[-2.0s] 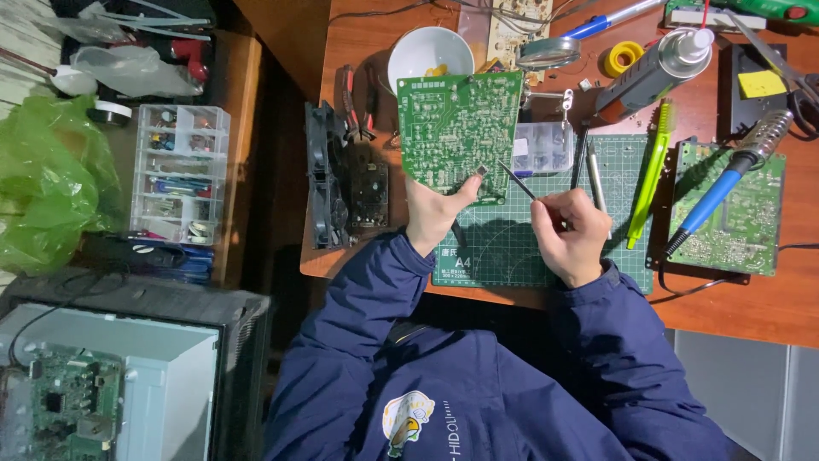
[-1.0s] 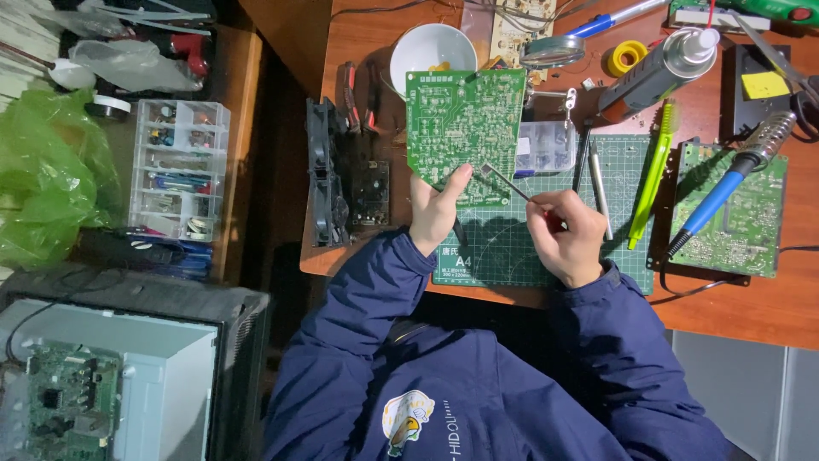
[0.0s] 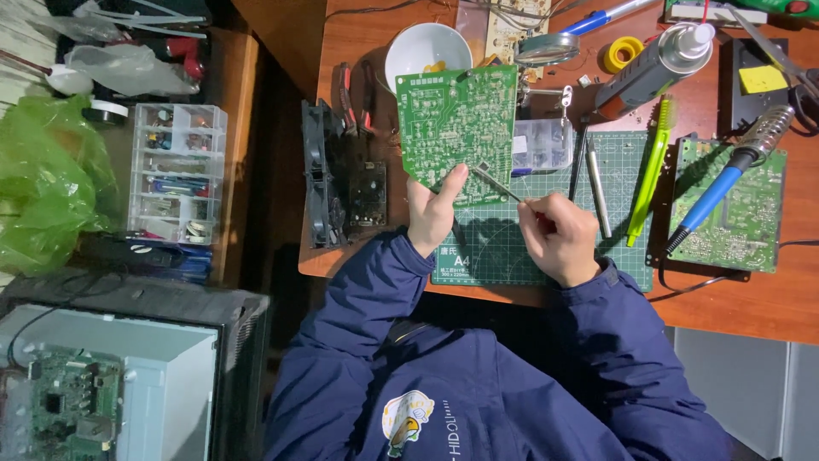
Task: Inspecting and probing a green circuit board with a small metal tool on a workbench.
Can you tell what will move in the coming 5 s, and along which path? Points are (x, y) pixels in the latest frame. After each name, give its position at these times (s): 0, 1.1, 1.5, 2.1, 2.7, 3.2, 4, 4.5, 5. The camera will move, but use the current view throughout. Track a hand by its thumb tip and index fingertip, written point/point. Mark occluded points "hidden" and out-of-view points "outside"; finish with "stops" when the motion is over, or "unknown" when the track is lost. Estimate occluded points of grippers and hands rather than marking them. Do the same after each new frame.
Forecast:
green circuit board with a cut corner: (456, 133) (459, 134) (458, 131) (462, 129) (463, 129) (472, 137) (467, 133) (462, 131) (458, 127)
small metal tool with a red handle: (517, 200) (519, 198) (519, 196) (520, 193) (547, 181) (531, 185) (525, 185) (519, 187) (514, 187)
left hand: (463, 173)/(443, 136) (465, 177)/(447, 143) (463, 183)/(446, 153) (477, 182)/(454, 146) (490, 181)/(450, 145) (495, 191)/(445, 143) (486, 205)/(450, 150) (491, 187)/(440, 142) (494, 186)/(454, 144)
right hand: (527, 205)/(527, 217) (529, 204)/(530, 220) (530, 201)/(533, 220) (531, 200)/(532, 216) (558, 186)/(548, 181) (544, 185)/(538, 179) (535, 186)/(530, 180) (529, 190)/(522, 184) (523, 192)/(518, 187)

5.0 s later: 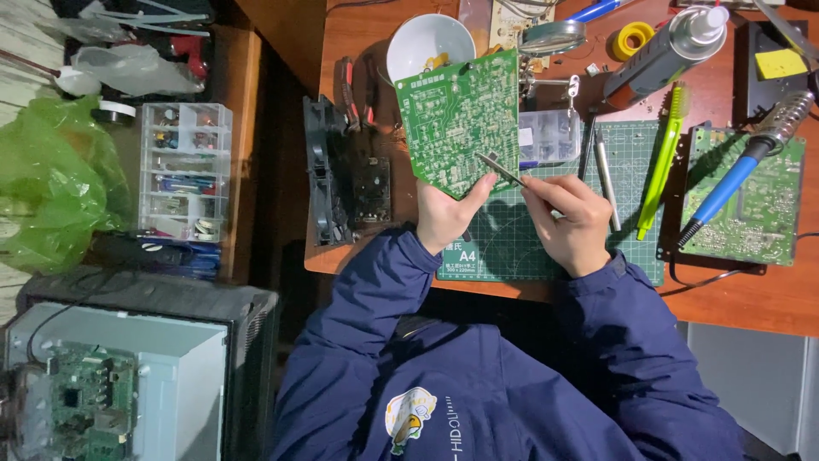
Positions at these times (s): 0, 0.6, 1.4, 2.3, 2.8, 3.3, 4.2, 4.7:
green circuit board with a cut corner: (461, 122) (457, 117) (461, 117) (459, 115) (459, 113) (457, 113) (458, 114) (496, 132)
small metal tool with a red handle: (518, 182) (521, 182) (523, 186) (519, 186) (521, 185) (522, 184) (519, 187) (558, 174)
left hand: (498, 181)/(456, 139) (480, 177)/(453, 132) (480, 176)/(467, 135) (483, 175)/(459, 125) (483, 173)/(462, 124) (480, 173)/(459, 128) (472, 171)/(453, 129) (507, 196)/(488, 146)
right hand: (528, 187)/(522, 182) (529, 187)/(524, 185) (529, 191)/(526, 188) (526, 192)/(523, 190) (529, 190)/(525, 187) (529, 190)/(524, 187) (525, 194)/(522, 190) (544, 183)/(543, 178)

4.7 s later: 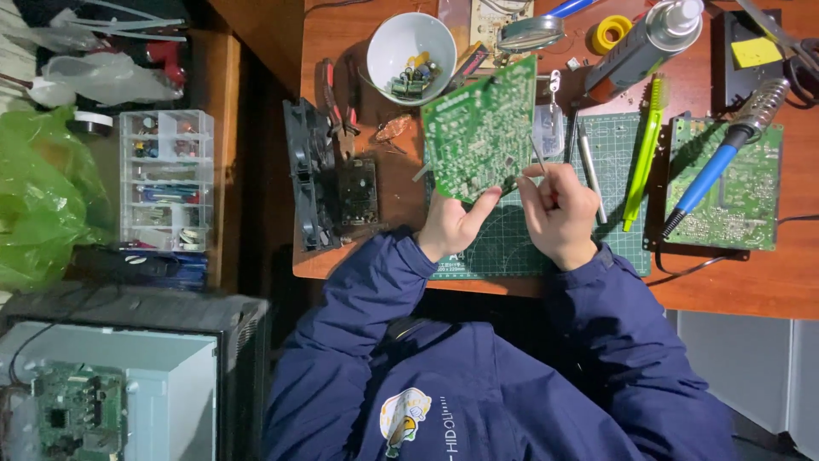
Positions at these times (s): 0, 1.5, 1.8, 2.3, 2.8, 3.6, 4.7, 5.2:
green circuit board with a cut corner: (480, 129) (492, 132) (501, 137) (508, 141) (478, 134) stops
small metal tool with a red handle: (543, 169) (554, 169) (528, 180) (517, 180) (563, 165) (533, 176) (527, 175) (525, 175)
left hand: (493, 193)/(472, 143) (493, 198)/(496, 168) (496, 194)/(505, 166) (499, 201)/(491, 216) (472, 192)/(461, 153) (493, 184)/(455, 140) (495, 187)/(449, 140) (496, 189)/(446, 140)
right hand: (530, 178)/(528, 174) (551, 177)/(546, 174) (526, 179)/(528, 176) (528, 180)/(525, 182) (547, 172)/(539, 173) (515, 186)/(520, 194) stops

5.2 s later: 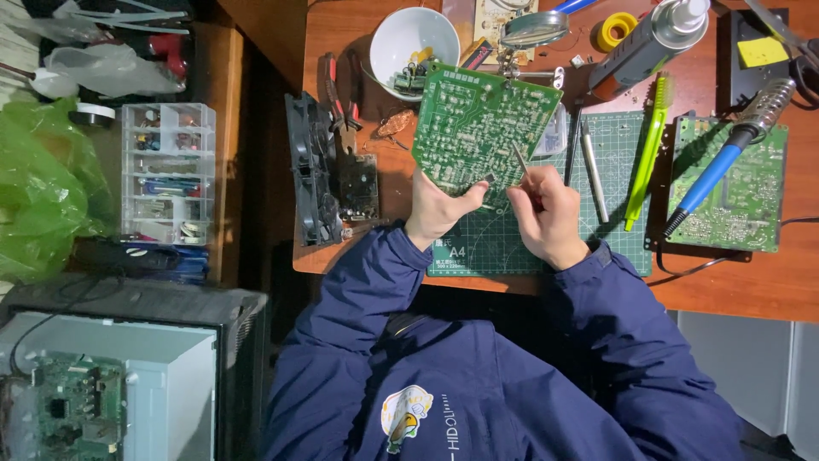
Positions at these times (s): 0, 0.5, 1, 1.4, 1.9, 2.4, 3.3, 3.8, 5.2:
green circuit board with a cut corner: (482, 132) (484, 133) (484, 133) (465, 125) (450, 123) stops
small metal tool with a red handle: (527, 173) (528, 174) (528, 176) (514, 178) (509, 180) (504, 190) stops
left hand: (497, 186)/(448, 136) (497, 194)/(448, 135) (501, 185)/(451, 132) (473, 179)/(434, 131) (461, 172)/(428, 132) (447, 162)/(415, 125) (475, 174)/(437, 140) (489, 176)/(417, 132) (475, 178)/(423, 133)
right hand: (517, 185)/(522, 190) (514, 188)/(521, 191) (513, 190)/(518, 189) (524, 188)/(509, 190) (519, 186)/(510, 191) (511, 193)/(507, 195) (509, 195)/(505, 200) stops

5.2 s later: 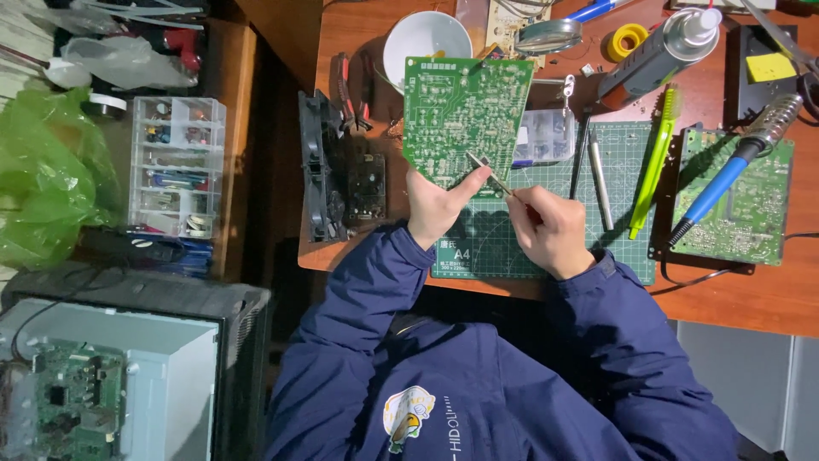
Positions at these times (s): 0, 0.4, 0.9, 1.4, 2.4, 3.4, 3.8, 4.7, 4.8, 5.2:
small metal tool with a red handle: (508, 191) (509, 189) (514, 189) (509, 192) (510, 193) (538, 174) (533, 183) (529, 185) (526, 185) (515, 195)
left hand: (484, 181)/(434, 135) (487, 180)/(448, 128) (466, 171)/(435, 130) (456, 167)/(427, 124) (459, 167)/(437, 125) (467, 172)/(435, 139) (468, 169)/(433, 130) (467, 172)/(434, 132) (468, 176)/(431, 135) (473, 178)/(421, 141)
right hand: (513, 197)/(512, 206) (514, 193)/(511, 203) (523, 192)/(516, 200) (517, 197)/(512, 202) (518, 200)/(514, 209) (552, 186)/(534, 191) (551, 189)/(536, 195) (542, 190)/(533, 196) (539, 189)/(531, 197) (522, 200)/(519, 205)

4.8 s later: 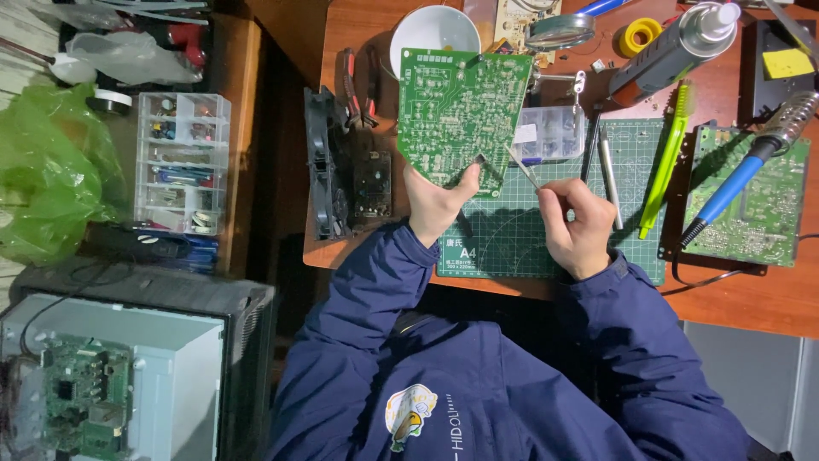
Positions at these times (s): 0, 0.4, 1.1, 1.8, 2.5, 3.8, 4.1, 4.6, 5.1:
small metal tool with a red handle: (535, 183) (523, 194) stops
left hand: (475, 174)/(438, 132) (480, 175)/(427, 138) (478, 167)/(426, 127) (479, 152)/(420, 123) (467, 150)/(412, 142) (475, 194)/(444, 182) (470, 195)/(444, 196) (475, 194)/(439, 136) (479, 189)/(449, 131)
right hand: (548, 188)/(540, 195) (530, 199)/(527, 204) (537, 196)/(528, 203) (527, 201)/(534, 215) stops

